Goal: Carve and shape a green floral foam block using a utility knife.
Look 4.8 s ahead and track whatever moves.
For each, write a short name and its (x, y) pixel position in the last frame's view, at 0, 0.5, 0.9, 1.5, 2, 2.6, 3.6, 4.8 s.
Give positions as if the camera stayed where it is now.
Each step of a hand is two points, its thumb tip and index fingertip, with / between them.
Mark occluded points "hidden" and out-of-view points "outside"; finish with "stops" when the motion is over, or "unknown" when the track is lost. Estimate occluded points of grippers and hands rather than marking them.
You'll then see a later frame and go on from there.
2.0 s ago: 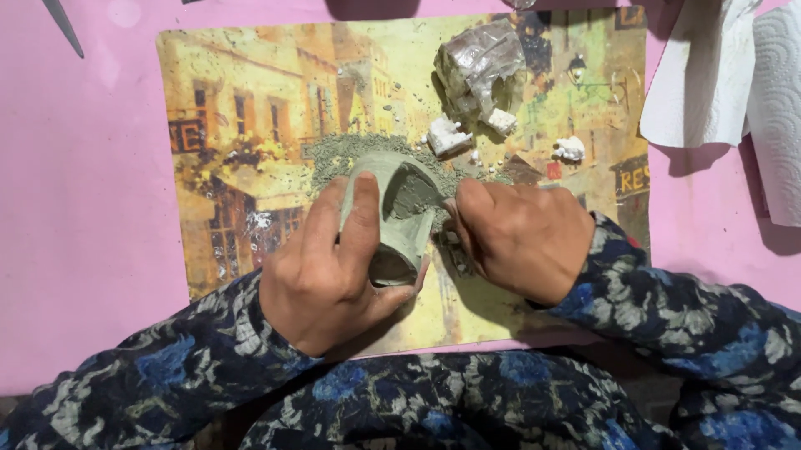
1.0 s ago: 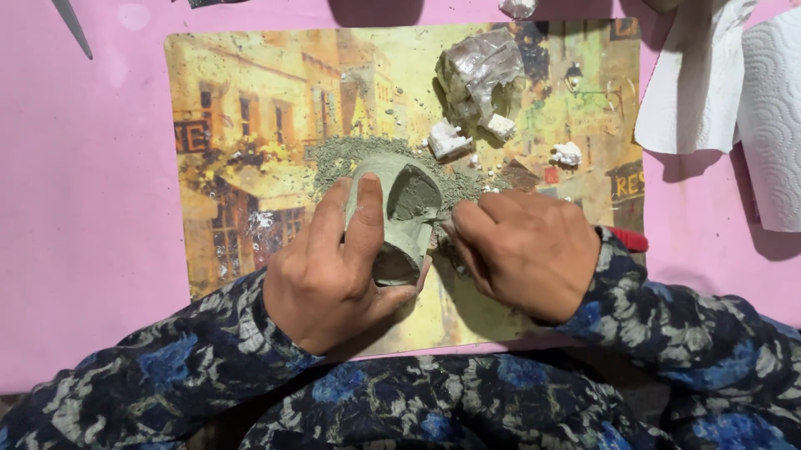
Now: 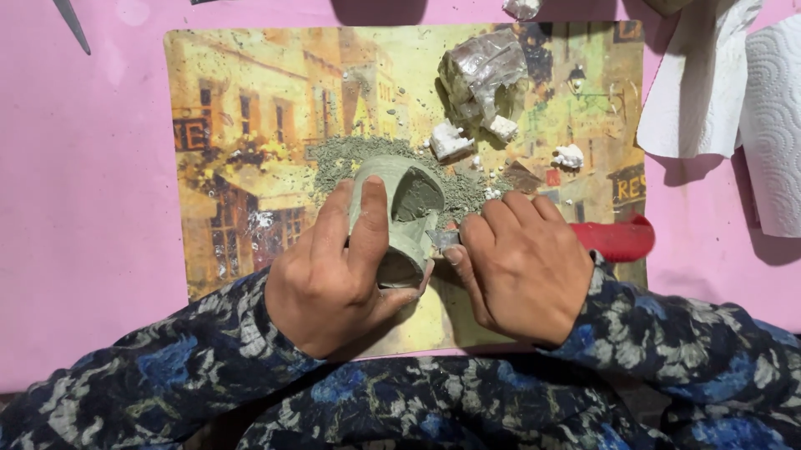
green carved foam cylinder: (397, 220) (399, 220) (399, 220) (399, 219) (399, 220) (398, 219) (399, 219) (373, 198)
red-handled utility knife: (551, 239) (554, 231) (554, 227) (543, 242) (553, 234) (552, 235) (558, 226) (499, 159)
left hand: (414, 284)/(378, 179) (409, 296)/(384, 182) (408, 296)/(384, 183) (407, 295)/(386, 184) (409, 296)/(384, 181) (406, 296)/(386, 185) (410, 294)/(392, 189) (343, 141)/(380, 160)
right hand: (452, 251)/(476, 243) (454, 239)/(481, 234) (453, 233)/(483, 228) (451, 211)/(485, 219) (460, 211)/(494, 222) (454, 211)/(492, 222) (447, 231)/(475, 222) (509, 155)/(528, 176)

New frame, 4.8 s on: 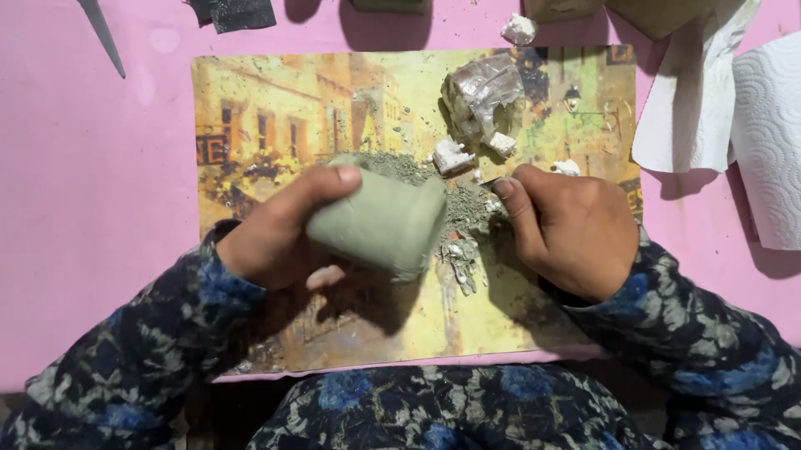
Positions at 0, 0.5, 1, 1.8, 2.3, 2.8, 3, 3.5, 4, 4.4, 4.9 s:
green carved foam cylinder: (378, 222) (382, 225) (397, 204) (378, 213) (387, 209) (376, 206) (375, 205) (387, 204) (396, 220) (406, 223) (403, 224)
red-handled utility knife: (493, 188) (497, 192) (488, 194) (489, 227) (494, 228) (477, 199) (474, 197) (473, 186) (545, 259) (433, 309) (446, 319)
left hand: (351, 171)/(385, 190) (395, 275)/(382, 168) (417, 258)/(395, 131) (333, 182)/(401, 167) (374, 233)/(391, 152) (326, 174)/(406, 155) (362, 228)/(403, 165) (392, 260)/(399, 146) (413, 280)/(407, 174) (418, 273)/(415, 175) (412, 269)/(411, 176)
right hand: (502, 184)/(522, 204) (513, 189)/(527, 199) (503, 200)/(520, 208) (481, 259)/(481, 213) (511, 226)/(501, 205) (487, 207)/(502, 213) (486, 208)/(486, 187) (493, 211)/(505, 202) (503, 241)/(531, 237) (431, 320)/(408, 241) (448, 328)/(409, 235)

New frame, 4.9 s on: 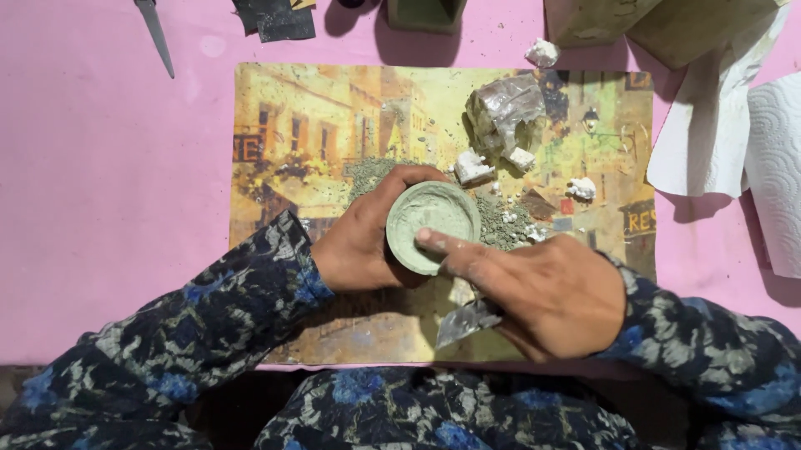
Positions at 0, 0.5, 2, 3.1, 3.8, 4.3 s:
green carved foam cylinder: (433, 228) (433, 226) (445, 245) (420, 218) (407, 209) (416, 209)
red-handled utility knife: (469, 321) (574, 244) (478, 256) (589, 197) (604, 199) (650, 161)
left hand: (438, 272)/(444, 182) (441, 275)/(446, 183) (454, 303)/(467, 201) (369, 177)/(430, 177) (356, 161)/(436, 179) (382, 199)/(428, 167)
right hand: (470, 332)/(439, 237) (551, 227)/(541, 203) (467, 250)/(467, 206) (596, 94)/(543, 137) (578, 134)/(554, 118) (655, 136)/(576, 78)

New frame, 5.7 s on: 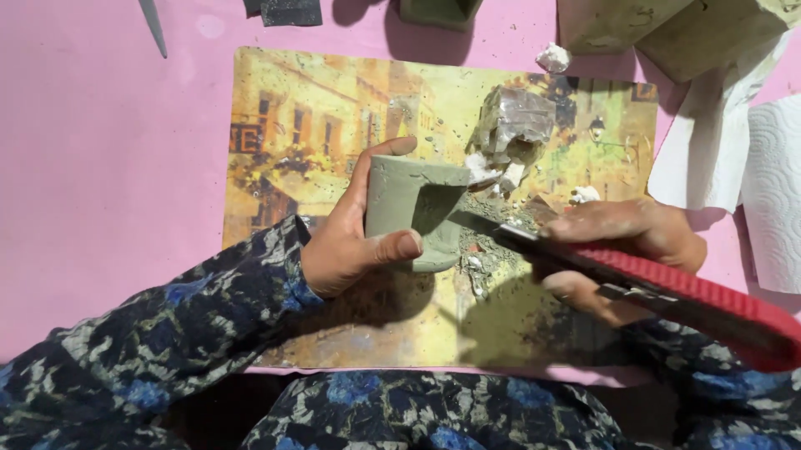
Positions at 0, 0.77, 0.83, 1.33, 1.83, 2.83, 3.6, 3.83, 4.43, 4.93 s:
green carved foam cylinder: (416, 212) (421, 222) (422, 221) (422, 221) (421, 222) (420, 220) (420, 225) (420, 224) (417, 221) (421, 228)
red-handled utility knife: (632, 278) (632, 281) (633, 284) (625, 257) (620, 286) (607, 278) (608, 280) (601, 270) (603, 272) (594, 273)
left hand: (414, 243)/(410, 141) (420, 265)/(412, 156) (422, 265)/(412, 157) (430, 295)/(411, 154) (431, 295)/(408, 169) stops
right hand: (562, 255)/(580, 215) (543, 275)/(543, 226) (541, 281)/(533, 219) (528, 261)/(528, 210) (560, 236)/(536, 257) (517, 245)/(534, 240) (551, 224)/(538, 251) (526, 228)/(519, 234) (524, 241)/(543, 226) (510, 239)/(525, 234)

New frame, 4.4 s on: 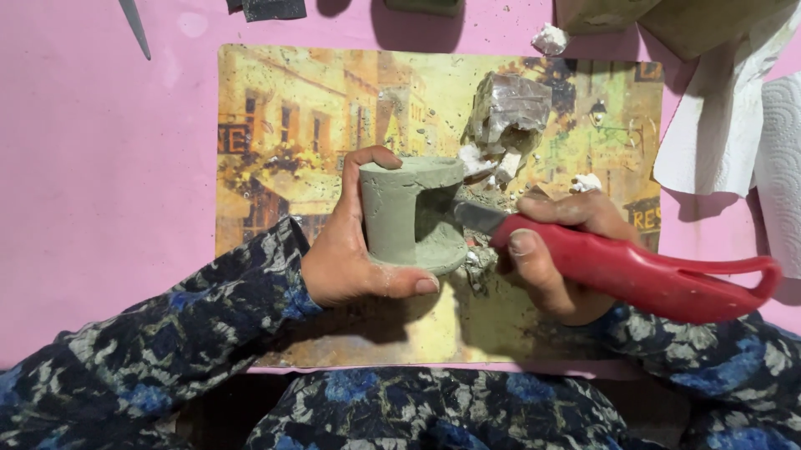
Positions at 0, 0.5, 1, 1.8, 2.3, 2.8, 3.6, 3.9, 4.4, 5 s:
red-handled utility knife: (606, 262) (595, 264) (611, 280) (583, 258) (602, 271) (591, 266) (582, 250) (586, 256) (590, 244) (594, 259)
right hand: (523, 232)/(543, 216) (508, 231)/(523, 225) (530, 227)/(534, 239) (503, 225)/(520, 221) (512, 232)/(529, 227) (509, 223)/(527, 227) (502, 227)/(515, 213) (502, 226)/(518, 212) (505, 221)/(518, 210) (501, 228)/(520, 216)

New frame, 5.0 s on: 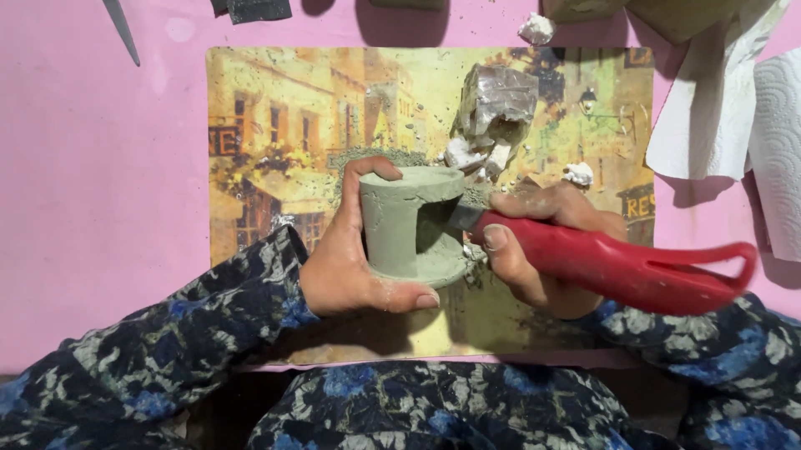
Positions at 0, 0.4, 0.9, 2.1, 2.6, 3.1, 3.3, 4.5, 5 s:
red-handled utility knife: (591, 257) (596, 266) (585, 253) (588, 258) (589, 255) (590, 262) (597, 267) (609, 258) (612, 251)
right hand: (497, 228)/(516, 215) (497, 232)/(517, 217) (497, 228)/(510, 216) (502, 231)/(522, 218) (504, 225)/(521, 218) (499, 230)/(514, 219) (500, 238)/(514, 220) (517, 232)/(526, 241) (519, 233)/(534, 225)

